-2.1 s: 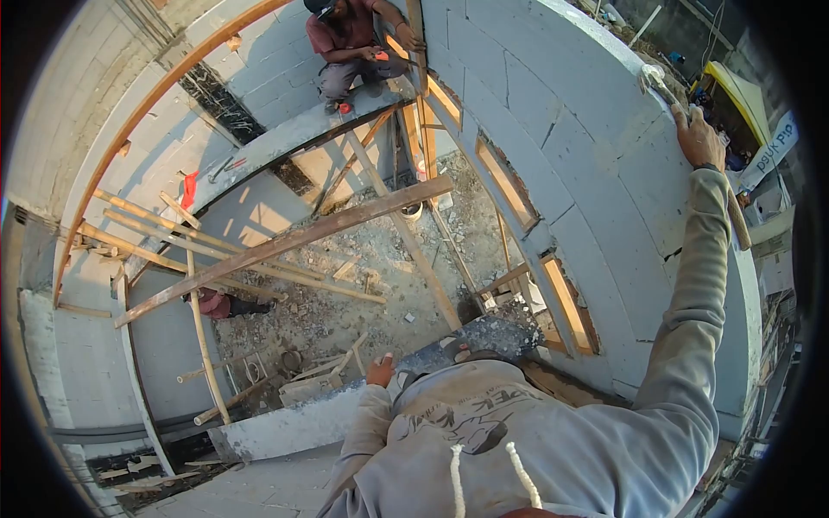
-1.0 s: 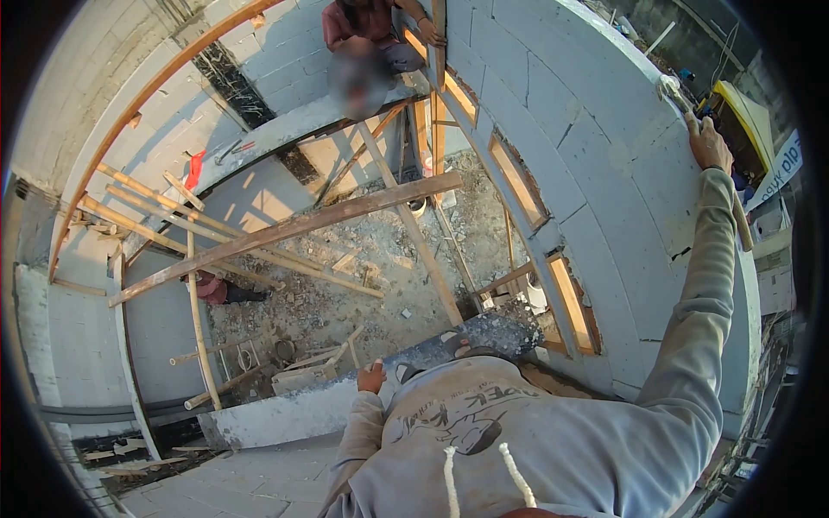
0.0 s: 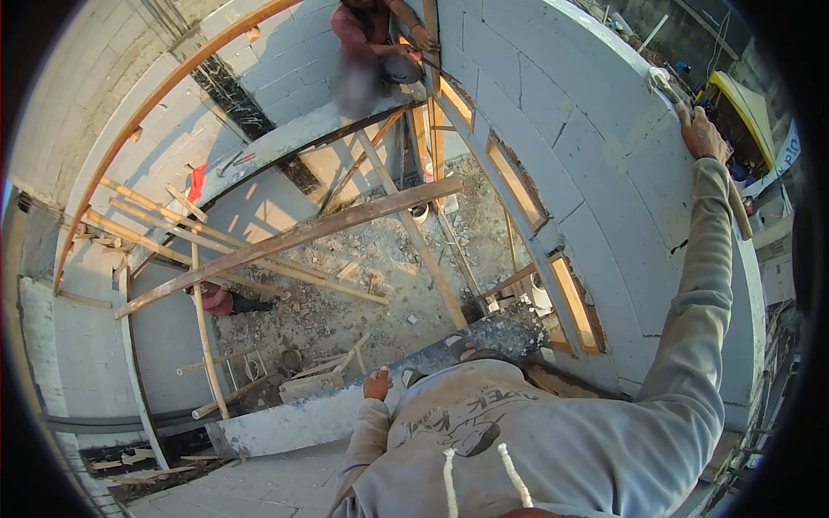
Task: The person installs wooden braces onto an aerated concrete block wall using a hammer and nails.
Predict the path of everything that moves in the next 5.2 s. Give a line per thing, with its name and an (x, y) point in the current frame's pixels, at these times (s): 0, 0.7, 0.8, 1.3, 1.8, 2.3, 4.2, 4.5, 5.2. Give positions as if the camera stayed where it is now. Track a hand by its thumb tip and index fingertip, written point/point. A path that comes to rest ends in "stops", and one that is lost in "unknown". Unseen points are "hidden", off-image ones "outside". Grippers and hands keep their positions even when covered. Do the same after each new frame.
left hand: (384, 366)/(387, 373) (384, 362)/(386, 369) (384, 362)/(386, 369) (385, 362)/(386, 368) (386, 362)/(388, 368) (386, 361)/(387, 366) (391, 352)/(395, 358) stops

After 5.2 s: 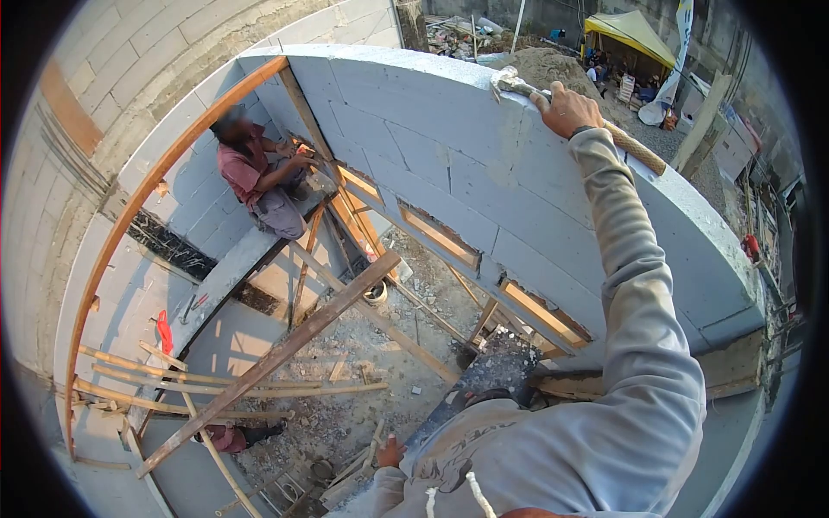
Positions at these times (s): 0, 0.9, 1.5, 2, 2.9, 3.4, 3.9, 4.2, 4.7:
left hand: (390, 434)/(396, 438) (392, 434)/(396, 437) (391, 434)/(396, 437) (391, 435)/(397, 436) (394, 432)/(400, 438) (396, 401)/(399, 408) (407, 438)/(420, 438) (415, 406)/(417, 412) (411, 377)/(405, 384)

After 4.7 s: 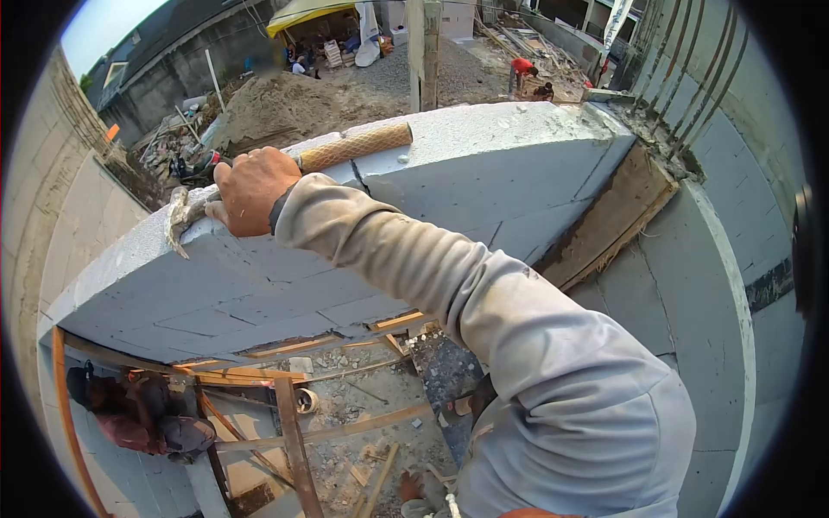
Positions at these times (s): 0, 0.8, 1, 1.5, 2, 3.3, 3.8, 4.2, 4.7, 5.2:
claw hammer with wooden handle: (288, 166) (269, 177) (263, 177) (263, 174) (264, 173) (261, 173) (263, 167) (267, 165) (265, 165) (266, 173)
left hand: (402, 468)/(405, 472) (408, 473)/(409, 475) (412, 472)/(410, 475) (407, 476)/(413, 474) (412, 478)/(420, 476) (420, 477)/(427, 475) (419, 480)/(424, 478) (423, 490)/(428, 487) (438, 505)/(444, 503) (432, 509)/(437, 507)
right hand: (216, 212)/(241, 184) (207, 211)/(233, 179) (209, 207)/(232, 175) (210, 207)/(228, 168) (211, 205)/(228, 166) (210, 205)/(236, 172) (210, 201)/(236, 167) (209, 197)/(234, 160) (207, 202)/(232, 164) (204, 209)/(228, 168)

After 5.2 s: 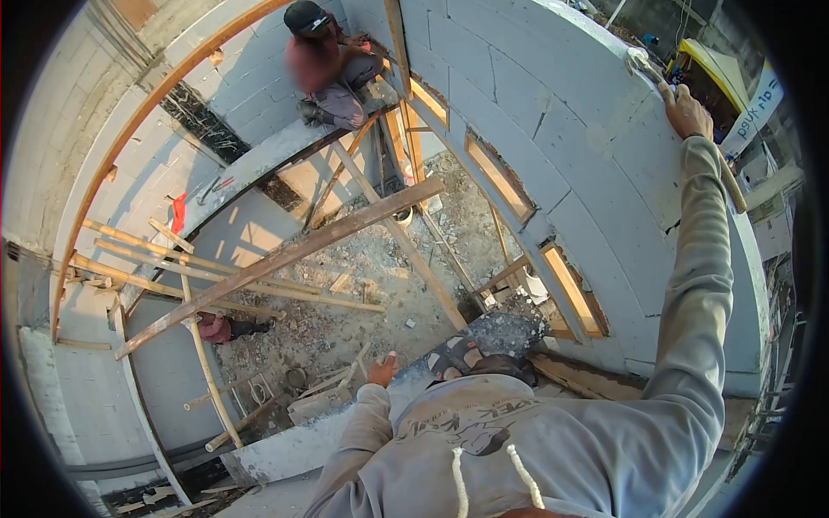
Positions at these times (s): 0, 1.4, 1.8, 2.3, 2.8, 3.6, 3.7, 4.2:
claw hammer with wooden handle: (694, 123) (695, 123) (696, 128) (700, 135) (698, 129) (700, 118) (699, 122) (693, 103)
left hand: (393, 352)/(387, 357) (389, 355)/(388, 356) (385, 354)/(382, 358) (386, 347)/(382, 352) (384, 352)/(381, 355) (376, 342)/(375, 346) (376, 337)/(375, 342) (393, 281)/(392, 287)
right hand: (663, 83)/(680, 92) (663, 84)/(680, 93) (664, 83)/(679, 91) (668, 85)/(677, 96) (661, 84)/(681, 92) (666, 78)/(675, 73) (670, 82)/(678, 76) (674, 91)/(678, 83)

